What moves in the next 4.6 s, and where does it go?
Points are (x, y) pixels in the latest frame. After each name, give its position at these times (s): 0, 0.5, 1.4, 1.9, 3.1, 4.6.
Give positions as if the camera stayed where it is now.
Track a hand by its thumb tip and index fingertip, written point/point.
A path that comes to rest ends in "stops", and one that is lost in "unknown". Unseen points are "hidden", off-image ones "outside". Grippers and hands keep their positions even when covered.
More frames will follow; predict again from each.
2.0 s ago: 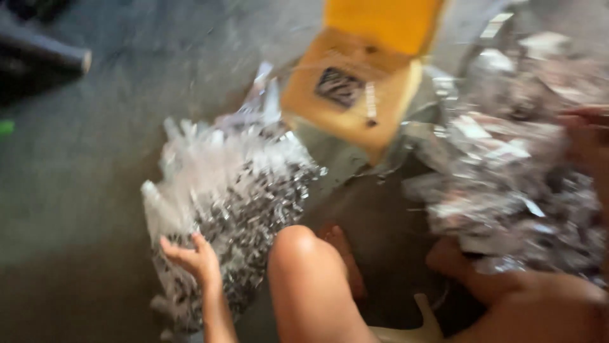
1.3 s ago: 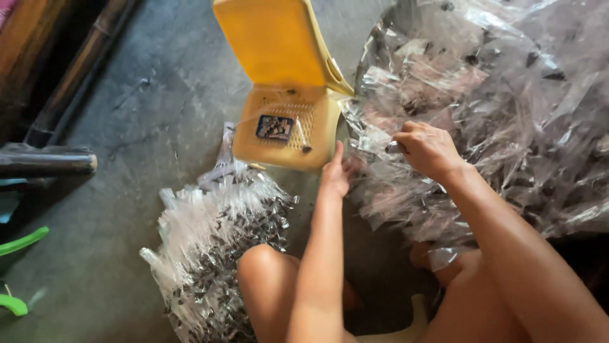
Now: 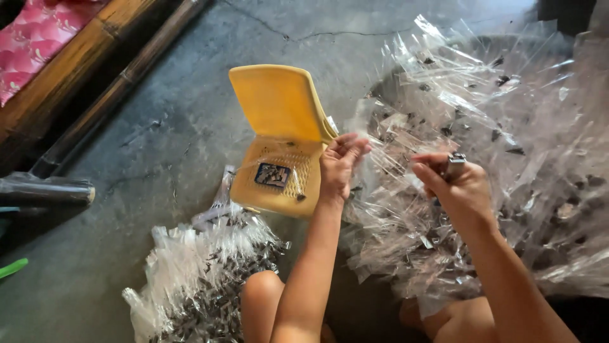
metal stapler with blue end: (454, 167) (437, 161) (429, 176) (503, 169) (435, 174) (374, 188)
bunch of clear plastic strips: (407, 179) (384, 172) (376, 194) (413, 200) (381, 196) hidden
left hand: (360, 147)/(354, 135) (385, 179)/(378, 165) (370, 196)/(375, 191) (365, 232)/(370, 225) (384, 205)/(392, 223) unknown
right hand: (418, 171)/(416, 162) (399, 158)/(401, 153) (396, 194)/(384, 166) (444, 175)/(451, 160) (396, 187)/(403, 178) (384, 196)/(386, 194)

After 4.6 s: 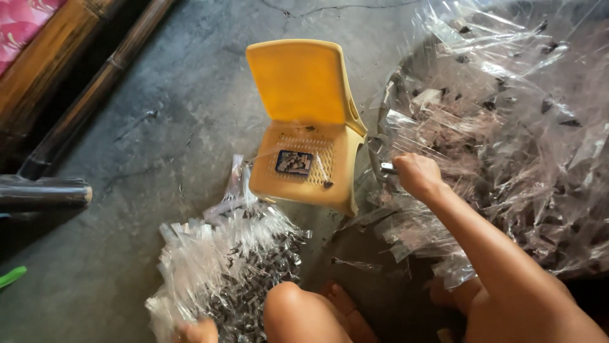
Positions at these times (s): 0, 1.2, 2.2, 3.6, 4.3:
metal stapler with blue end: (388, 168) (533, 114) (504, 122) (580, 115) (480, 139)
bunch of clear plastic strips: hidden (472, 115) (437, 142) (496, 122) (438, 166)
right hand: (399, 176)/(401, 174) (487, 115)/(492, 107) (462, 140)/(460, 110) (518, 104)/(531, 97) (439, 157)/(438, 134)

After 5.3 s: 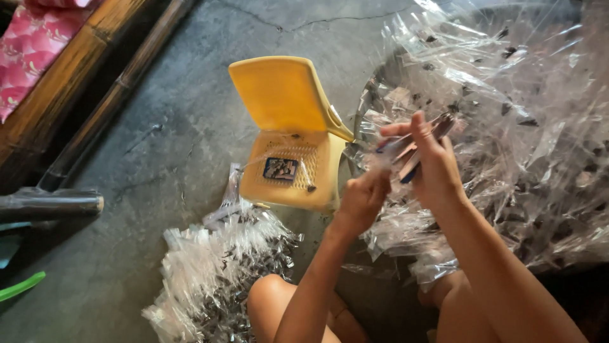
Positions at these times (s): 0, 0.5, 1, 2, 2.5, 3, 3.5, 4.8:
metal stapler with blue end: (428, 145) (455, 138) (404, 174) (529, 120) (535, 115) (539, 111) (552, 126) (542, 130)
bunch of clear plastic strips: (385, 162) (267, 207) (184, 318) hidden hidden hidden hidden hidden
bunch of clear plastic strips: hidden hidden hidden (473, 130) (483, 122) (484, 125) (490, 136) (465, 141)
left hand: (386, 176)/(389, 187) (269, 262)/(275, 258) (198, 322)/(175, 325) (369, 123)/(353, 137) (380, 117)/(374, 123) (436, 96)/(443, 98) (458, 150)/(482, 123) (338, 208)/(337, 209)
right hand: (423, 112)/(386, 132) (442, 118)/(443, 132) (407, 185)/(409, 179) (485, 119)/(488, 113) (493, 109)/(497, 106) (496, 105)/(499, 104) (516, 121)/(504, 102) (493, 132)/(503, 124)

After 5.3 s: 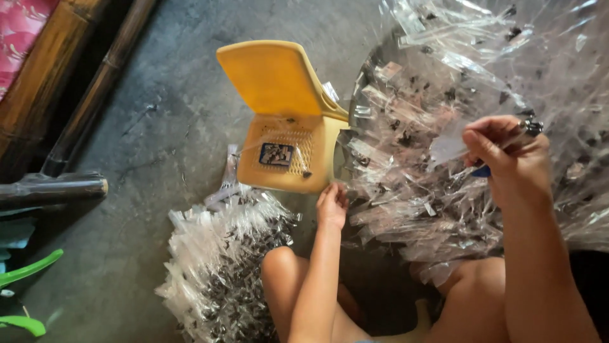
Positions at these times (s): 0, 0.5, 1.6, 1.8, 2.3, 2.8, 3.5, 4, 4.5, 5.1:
metal stapler with blue end: (516, 138) (484, 142) (518, 147) (518, 149) (452, 147) (441, 145) (357, 156) (333, 230) (321, 212) (278, 178)
bunch of clear plastic strips: (449, 146) (427, 153) (436, 155) (438, 151) (409, 175) (394, 175) (348, 252) (191, 287) hidden hidden
left hand: (333, 186)/(333, 184) (348, 146)/(336, 139) (367, 176)/(369, 172) (388, 148)/(392, 156) (389, 175)/(391, 144) (397, 187)/(408, 197) (353, 231)/(353, 234) (200, 289)/(199, 294) (277, 238)/(265, 220) (253, 181)/(277, 172)
right hand: (470, 138)/(477, 132) (441, 148)/(444, 140) (471, 151)/(482, 131) (467, 153)/(478, 137) (418, 168)/(412, 135) (403, 167)/(408, 160) (331, 143)/(343, 170) (322, 235)/(327, 239) (302, 204)/(307, 212) (298, 185)/(302, 197)

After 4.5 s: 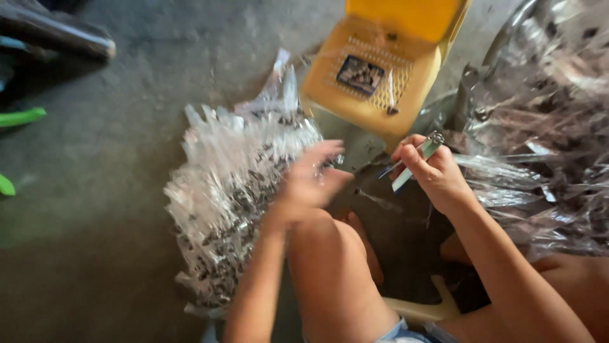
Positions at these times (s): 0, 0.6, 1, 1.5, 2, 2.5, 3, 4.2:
metal stapler with blue end: (416, 162) (379, 106) (330, 80) (344, 81) (338, 75) (352, 74) (353, 75) (376, 88)
small strip of staples: hidden hidden hidden hidden (384, 76) hidden hidden (393, 88)
left hand: (345, 177)/(340, 151) (362, 96)/(386, 97) (337, 96)/(341, 93) (348, 95)/(353, 92) (337, 77)/(356, 107) (349, 80)/(365, 113) (350, 79)/(365, 112) (370, 101)/(374, 123)
right hand: (399, 146)/(391, 157) (395, 123)/(389, 140) (371, 99)/(375, 89) (374, 93)/(378, 84) (388, 81)/(394, 70) (392, 82)/(390, 69) (388, 82)/(382, 75) (403, 93)/(399, 79)

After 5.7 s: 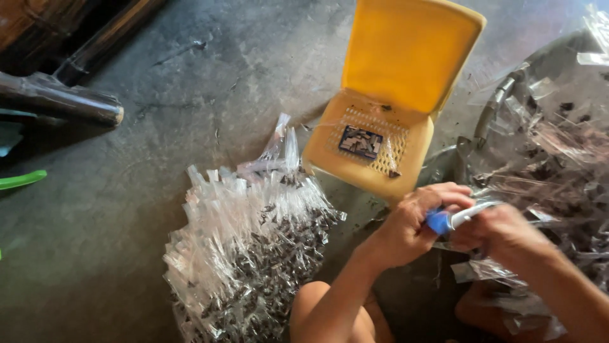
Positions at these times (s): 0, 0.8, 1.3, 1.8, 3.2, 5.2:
metal stapler with blue end: (455, 217) hidden hidden hidden (525, 205) hidden
bunch of clear plastic strips: hidden hidden (289, 101) (329, 120) (417, 166) hidden
left hand: (453, 217)/(468, 202) (306, 102)/(303, 103) (290, 107)/(289, 107) (347, 118)/(336, 119) (463, 180)/(463, 167) (370, 281)/(366, 270)
right hand: (471, 223)/(464, 228) (586, 228)/(579, 222) unknown

